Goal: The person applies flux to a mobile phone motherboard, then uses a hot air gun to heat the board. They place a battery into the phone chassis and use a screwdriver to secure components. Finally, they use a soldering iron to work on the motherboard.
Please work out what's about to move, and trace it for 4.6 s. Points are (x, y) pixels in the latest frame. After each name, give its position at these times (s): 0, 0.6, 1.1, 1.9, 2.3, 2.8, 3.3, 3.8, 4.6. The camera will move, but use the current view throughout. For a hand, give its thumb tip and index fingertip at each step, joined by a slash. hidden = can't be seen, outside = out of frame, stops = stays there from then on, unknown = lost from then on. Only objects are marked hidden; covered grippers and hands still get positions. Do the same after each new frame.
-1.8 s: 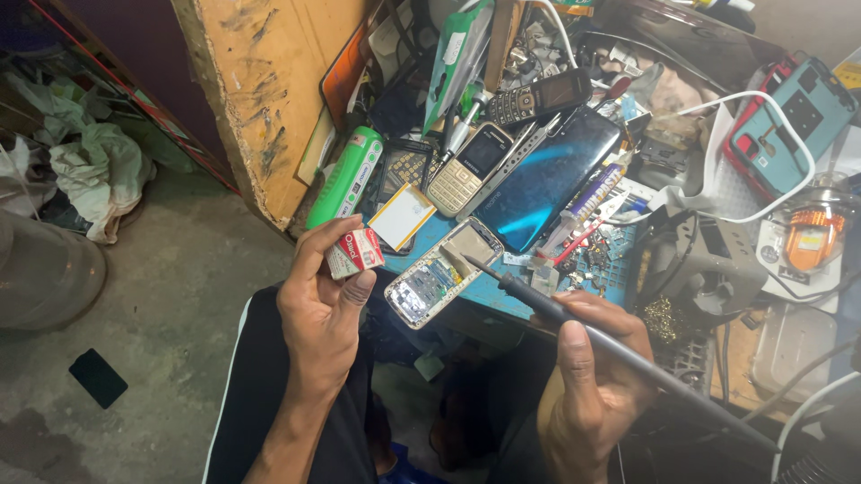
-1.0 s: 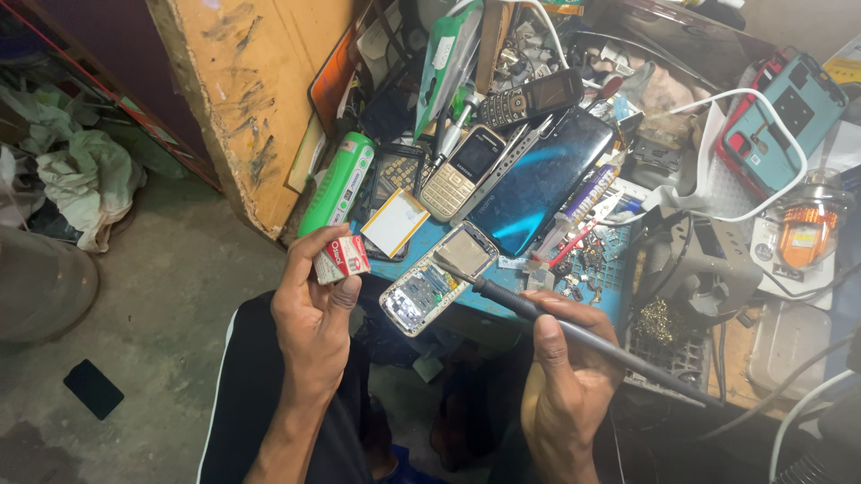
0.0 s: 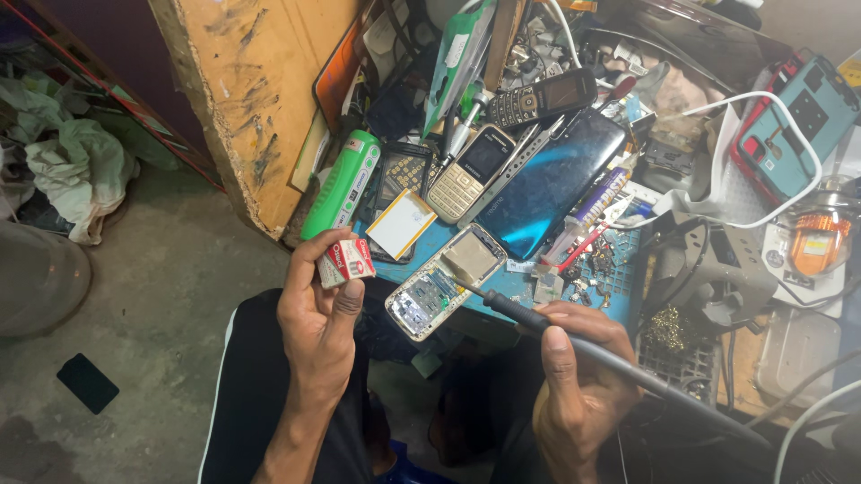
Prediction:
small red and white flux box: (346, 262) (348, 263) (348, 264) (347, 264) (347, 264) (347, 264) (345, 264) (343, 264) (350, 285)
grey soldering iron: (592, 351) (590, 347) (589, 348) (588, 348) (588, 349) (588, 349) (591, 350) (579, 376) (566, 380)
left hand: (361, 283)/(345, 235) (365, 286)/(350, 236) (364, 289)/(350, 236) (365, 288)/(352, 234) (365, 288)/(350, 234) (365, 290)/(350, 236) (362, 288)/(348, 235) (361, 286)/(348, 233) (363, 296)/(353, 254)
right hand: (551, 331)/(556, 319) (551, 333)/(560, 317) (549, 332)/(557, 319) (548, 334)/(556, 319) (549, 335)/(555, 322) (547, 334)/(555, 321) (551, 334)/(561, 320) (521, 341)/(532, 328) (505, 340)/(515, 330)

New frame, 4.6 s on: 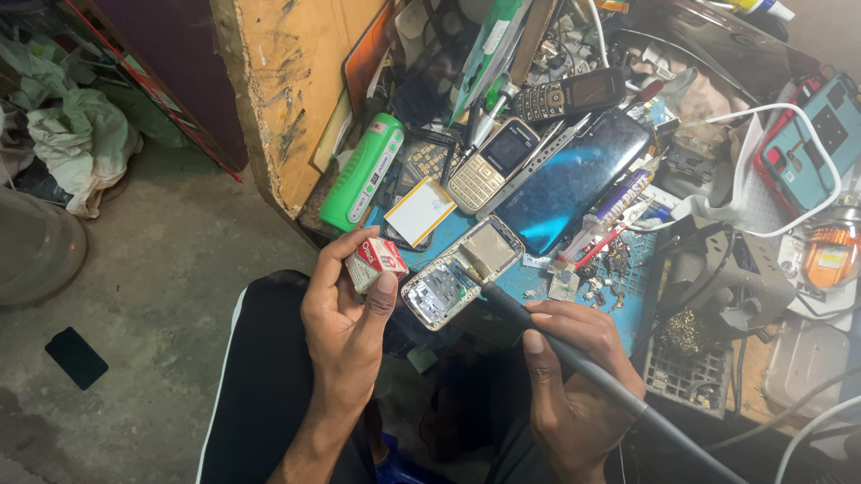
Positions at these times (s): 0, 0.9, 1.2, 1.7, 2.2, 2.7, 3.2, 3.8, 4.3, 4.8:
grey soldering iron: (589, 370) (589, 369) (589, 370) (596, 372) (596, 372) (600, 375) (608, 376) (612, 379) (617, 380) (620, 373)
right hand: (528, 328)/(540, 318) (530, 329)/(541, 316) (528, 331)/(540, 319) (536, 331)/(547, 321) (535, 332)/(546, 323) (538, 334)/(550, 325) (549, 335)/(559, 324) (554, 337)/(561, 329) (560, 340)/(568, 332) (566, 335)/(576, 325)

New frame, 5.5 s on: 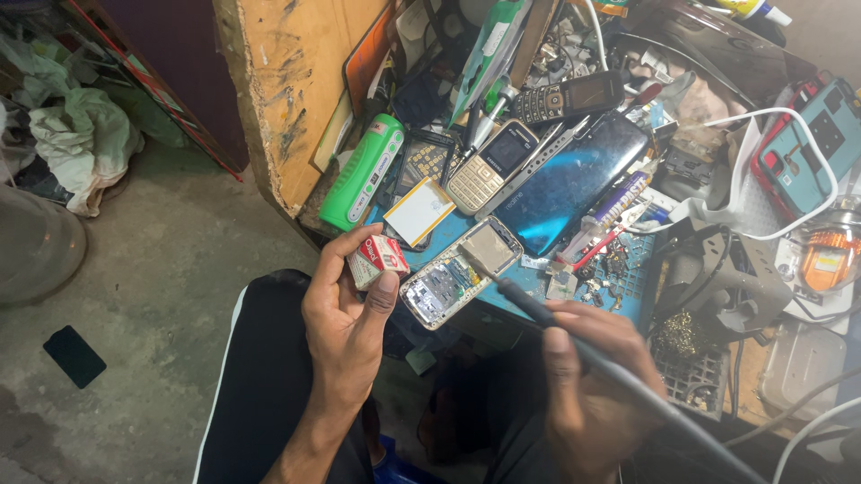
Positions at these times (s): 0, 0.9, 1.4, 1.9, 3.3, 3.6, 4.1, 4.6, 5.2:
grey soldering iron: (608, 366) (611, 352) (608, 352) (608, 351) (588, 371) (589, 372) (589, 373) (595, 375) (600, 376)
right hand: (552, 328)/(564, 315) (570, 331)/(582, 318) (565, 332)/(578, 317) (565, 331)/(575, 315) (524, 329)/(537, 319) (528, 331)/(540, 319) (526, 335)/(538, 323) (532, 338)/(545, 325) (538, 336)/(551, 324)

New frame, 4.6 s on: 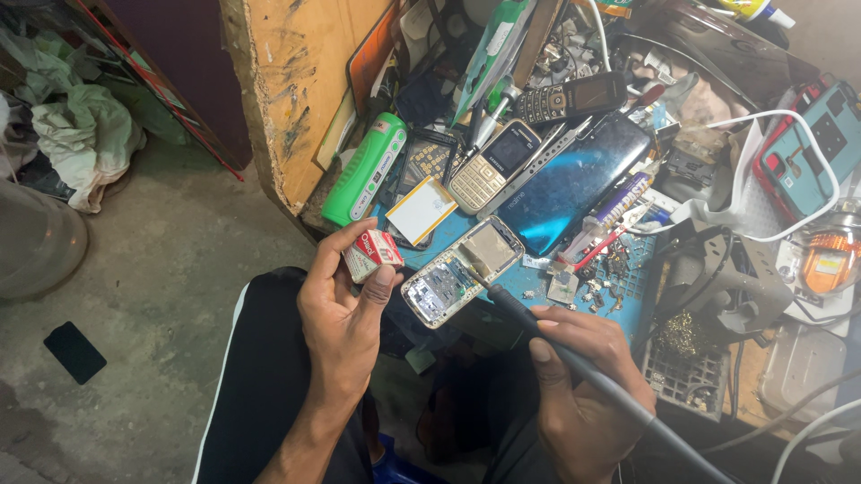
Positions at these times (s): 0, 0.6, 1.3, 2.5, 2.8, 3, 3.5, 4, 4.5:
small red and white flux box: (371, 255) (371, 254) (371, 254) (370, 257) (382, 259) (390, 261) (400, 263) (411, 268) (422, 268)
grey soldering iron: (595, 375) (599, 376) (608, 382) (616, 371) (609, 368) (619, 367) (635, 378) (842, 438) outside
left hand: (392, 267)/(375, 225) (392, 265)/(376, 223) (391, 264)/(375, 223) (394, 272)/(368, 226) (405, 277)/(378, 228) (411, 278)/(385, 228) (425, 280)/(398, 232) (428, 285)/(402, 232) (436, 285)/(410, 230)
right hand: (532, 337)/(545, 325) (538, 336)/(551, 324) (548, 343)/(561, 333) (578, 342)/(592, 331) (567, 336)/(585, 322) (572, 334)/(585, 326) (580, 342)/(588, 333) (826, 448)/(854, 457) (768, 414)/(776, 416)

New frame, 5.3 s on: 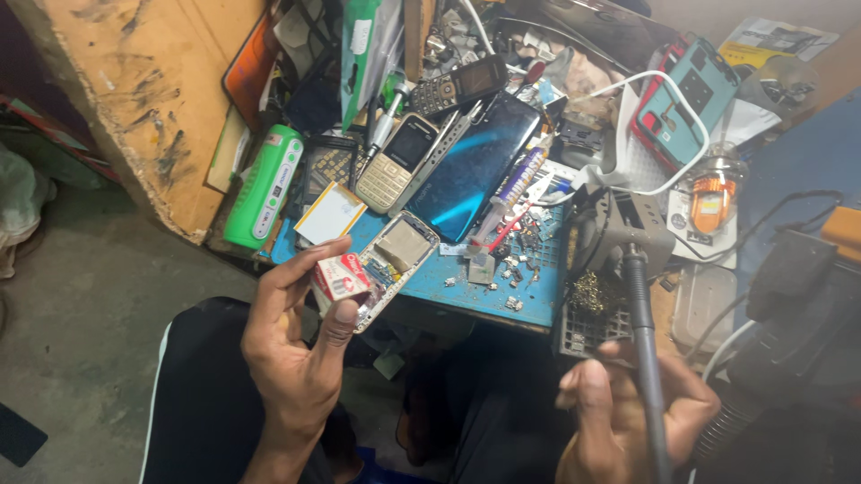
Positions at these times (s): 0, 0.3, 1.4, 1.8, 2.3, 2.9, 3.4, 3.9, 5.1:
small red and white flux box: (342, 281) (353, 287) (282, 132) (301, 107) (313, 105) (403, 133) (425, 93) (415, 96) (415, 96)
left hand: (357, 301)/(323, 249) (371, 308)/(339, 255) (298, 152)/(277, 103) (303, 124)/(300, 81) (312, 125)/(313, 80) (412, 163)/(391, 112) (440, 119)/(406, 87) (380, 170)/(356, 132) (348, 241)/(306, 184)
right hand: (594, 364)/(653, 358) (540, 376)/(560, 367) (379, 385)/(375, 377) (381, 394)/(379, 386) (381, 396)/(379, 388) (415, 364)/(413, 357) (442, 332)/(446, 312) (446, 327)/(447, 314) (448, 329)/(447, 321)

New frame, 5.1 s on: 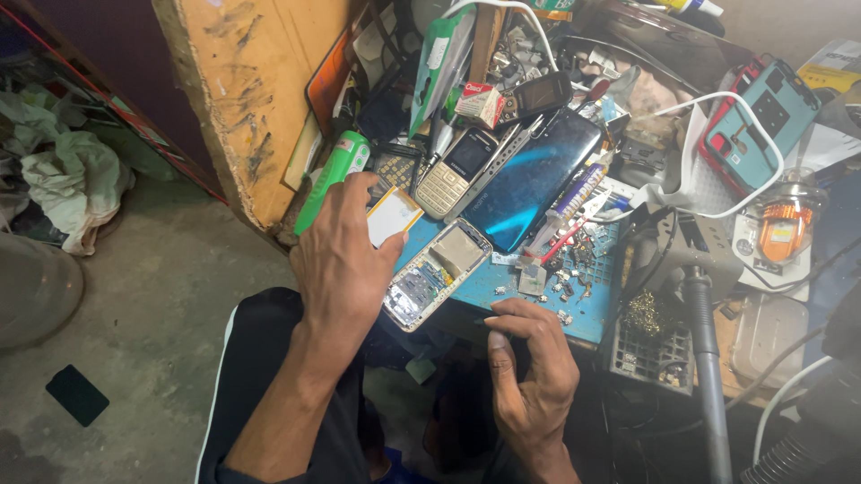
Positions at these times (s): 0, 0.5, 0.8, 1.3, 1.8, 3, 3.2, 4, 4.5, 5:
white phone display panel with yellow edges: (393, 216) (392, 223) (415, 288) (430, 304) (419, 325) (435, 336) (426, 328) (373, 288) stops
left hand: (403, 238)/(370, 181) (406, 240)/(371, 188) (431, 312)/(380, 234) (449, 333)/(418, 269) (440, 349)/(420, 292) (451, 358)/(439, 295) (445, 346)/(427, 284) (402, 300)/(367, 249) stops
right hand: (494, 332)/(494, 324) (495, 332)/(493, 324) (505, 324)/(505, 306) (476, 290)/(469, 285) (458, 303)/(455, 295) (475, 312)/(459, 311) (471, 311)/(452, 299) (510, 294)/(517, 253) (484, 283)/(482, 252) (465, 162)/(459, 138)

